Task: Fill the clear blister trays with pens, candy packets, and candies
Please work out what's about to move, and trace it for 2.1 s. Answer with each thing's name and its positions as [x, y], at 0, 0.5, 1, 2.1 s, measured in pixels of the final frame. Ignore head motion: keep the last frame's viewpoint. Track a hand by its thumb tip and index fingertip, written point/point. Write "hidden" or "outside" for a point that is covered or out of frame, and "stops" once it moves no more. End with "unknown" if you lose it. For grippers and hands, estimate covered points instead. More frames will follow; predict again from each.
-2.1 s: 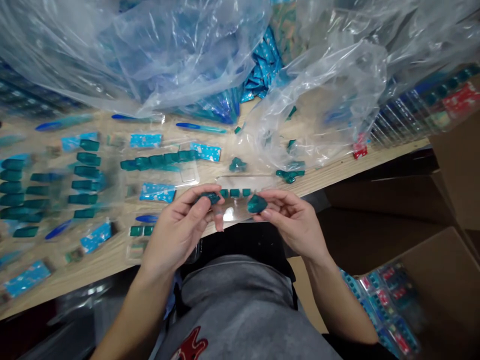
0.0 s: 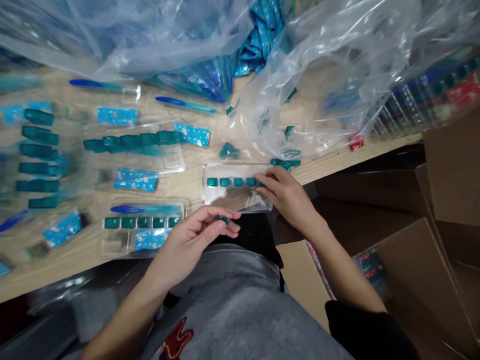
left hand: [227, 220]/[230, 218] [316, 116]/[349, 94] [326, 109]/[344, 118] [237, 214]/[232, 216]
right hand: [260, 185]/[252, 181] [289, 200]/[281, 192] [273, 207]/[270, 198] [264, 216]/[271, 191]

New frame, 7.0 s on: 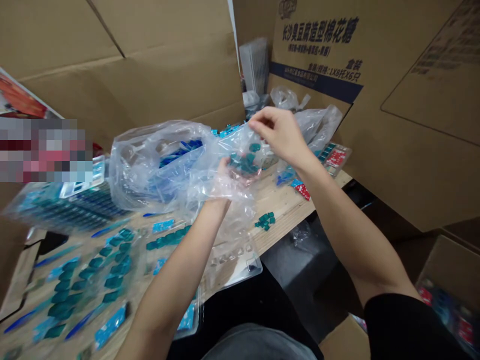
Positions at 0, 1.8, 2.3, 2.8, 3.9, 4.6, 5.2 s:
clear plastic candy bag: [236, 175] [242, 175] [254, 191] [251, 188] [254, 180] [259, 188] [259, 188]
handful of teal candies: [246, 160] hidden hidden hidden hidden [225, 208] [255, 222]
right hand: [246, 124]/[246, 130] [268, 147]/[269, 149] [280, 166]/[279, 165] [294, 172]/[297, 177] [244, 225]/[243, 224] [257, 189]/[257, 184] [259, 204]/[237, 203]

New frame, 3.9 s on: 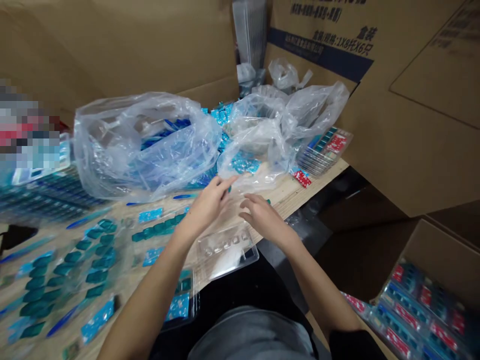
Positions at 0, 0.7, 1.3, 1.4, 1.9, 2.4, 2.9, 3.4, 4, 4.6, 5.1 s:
clear plastic candy bag: [253, 165] [259, 174] [259, 174] [259, 174] [253, 160] [248, 161] [245, 168] stops
handful of teal candies: hidden [220, 196] [254, 211] [262, 209] [273, 201] [280, 181] [258, 216] [239, 228] [236, 264] [231, 269] [246, 248]
teal square candy: hidden hidden hidden hidden hidden hidden hidden [227, 226] [218, 271] [217, 274] [204, 245]
left hand: [227, 193]/[238, 178] [227, 190]/[231, 180] [260, 204]/[262, 202] [276, 210]/[268, 200] [250, 183]/[254, 175] [248, 179]/[253, 175] [243, 210]/[250, 204] [227, 231]/[227, 226] [220, 276]/[218, 273] [211, 284]/[213, 278] [204, 249]/[207, 243]
right hand: [241, 213]/[241, 213] [256, 176]/[255, 170] [259, 192]/[234, 191] [267, 190]/[242, 187] [275, 184]/[271, 182] [279, 169]/[277, 166] [258, 198]/[247, 198] [230, 221]/[230, 221] [222, 273]/[219, 269] [219, 277]/[216, 268] [235, 244]/[235, 243]

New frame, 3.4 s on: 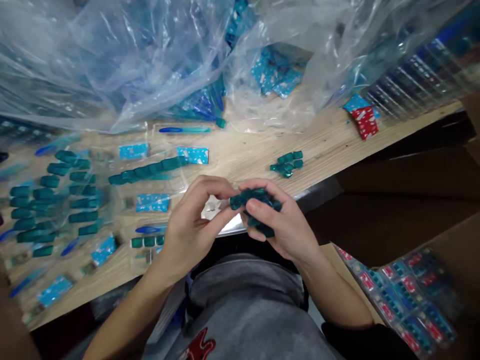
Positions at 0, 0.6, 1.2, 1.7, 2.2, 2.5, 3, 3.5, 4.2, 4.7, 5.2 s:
handful of teal candies: [259, 210] [246, 246] [239, 249] [261, 220] [256, 219] [256, 219] [251, 225] [250, 228] [246, 238] [240, 236] [235, 225]
teal square candy: [237, 201] [221, 252] [219, 255] [204, 205] stops
teal square candy: hidden hidden hidden hidden hidden hidden hidden [227, 222] [223, 241] [220, 232] [219, 201]
left hand: [237, 203]/[236, 198] [224, 254]/[220, 253] [212, 261]/[214, 259] [205, 210]/[210, 201] [201, 205]/[209, 199] [205, 198]/[207, 199] [213, 211]/[217, 196] [227, 222]/[229, 214] [228, 247]/[217, 245] [223, 234]/[214, 240] [217, 202]/[222, 198]
right hand: [244, 198]/[242, 189] [226, 254]/[222, 248] [222, 257]/[219, 244] [246, 213]/[247, 208] [242, 211]/[241, 207] [241, 211]/[241, 206] [235, 226]/[230, 201] [230, 226]/[226, 217] [223, 246]/[228, 238] [221, 225]/[227, 227] [222, 207]/[223, 199]

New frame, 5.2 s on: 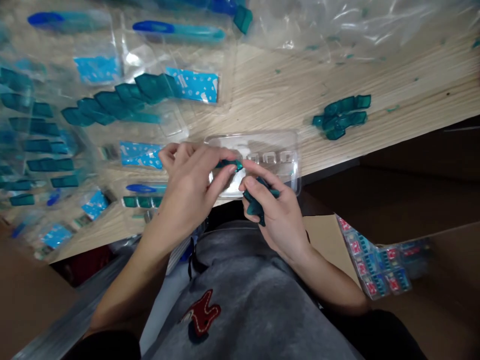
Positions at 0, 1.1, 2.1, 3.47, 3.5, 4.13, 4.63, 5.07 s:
handful of teal candies: [257, 201] [282, 212] [289, 204] [282, 222] [282, 222] [340, 236] [313, 229] [349, 169]
teal square candy: hidden [252, 184] [251, 163] stops
teal square candy: hidden hidden hidden [274, 200] [274, 200] [277, 207] [274, 210] [270, 164]
left hand: [234, 167]/[239, 162] [249, 195]/[257, 174] [257, 171]/[259, 162] [262, 205]/[269, 195] [261, 206]/[267, 197] [266, 210]/[274, 210] [257, 224]/[277, 224] [264, 176]/[279, 166]
right hand: [243, 175]/[242, 163] [266, 188]/[255, 181] [274, 191]/[267, 180] [278, 203]/[256, 172] [278, 204]/[258, 171] [292, 215]/[297, 215] [283, 212]/[278, 224] [328, 150]/[327, 155]

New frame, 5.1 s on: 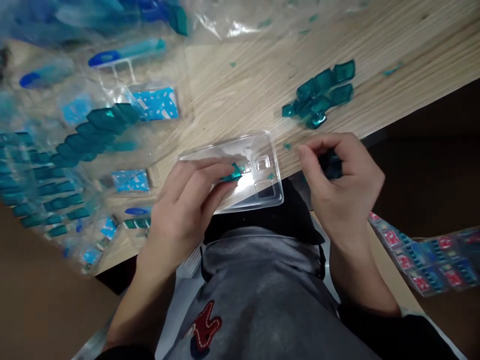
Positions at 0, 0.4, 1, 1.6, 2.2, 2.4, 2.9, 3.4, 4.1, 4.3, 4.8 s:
handful of teal candies: [331, 164] [335, 173] [290, 260] [318, 280] [312, 218] [359, 171] [355, 168] [320, 189] [285, 228] [307, 232] [311, 208]
teal square candy: [235, 173] [248, 167] [244, 169] [244, 169] [244, 169] hidden hidden hidden hidden hidden hidden
teal square candy: hidden hidden [256, 233] [243, 235] [258, 194] [250, 167] [260, 161] [257, 121] stops
teal square candy: hidden hidden hidden hidden hidden hidden hidden hidden [269, 210] [247, 211] [243, 191]
left hand: [232, 187]/[241, 175] [250, 177]/[260, 165] [251, 233]/[260, 222] [241, 256]/[240, 225] [247, 206]/[269, 183] [241, 181]/[261, 155] [257, 162]/[266, 151] [270, 178]/[276, 159] [271, 209]/[279, 199] [241, 212]/[235, 201] [237, 190]/[239, 189]
right hand: [302, 144]/[301, 151] [331, 129]/[320, 143] [264, 231]/[252, 215] [261, 247]/[248, 260] [276, 189]/[250, 194] [328, 145]/[314, 150] [333, 139]/[320, 144] [348, 129]/[291, 160] [296, 169]/[222, 172] [252, 215]/[253, 208] [300, 197]/[280, 195]

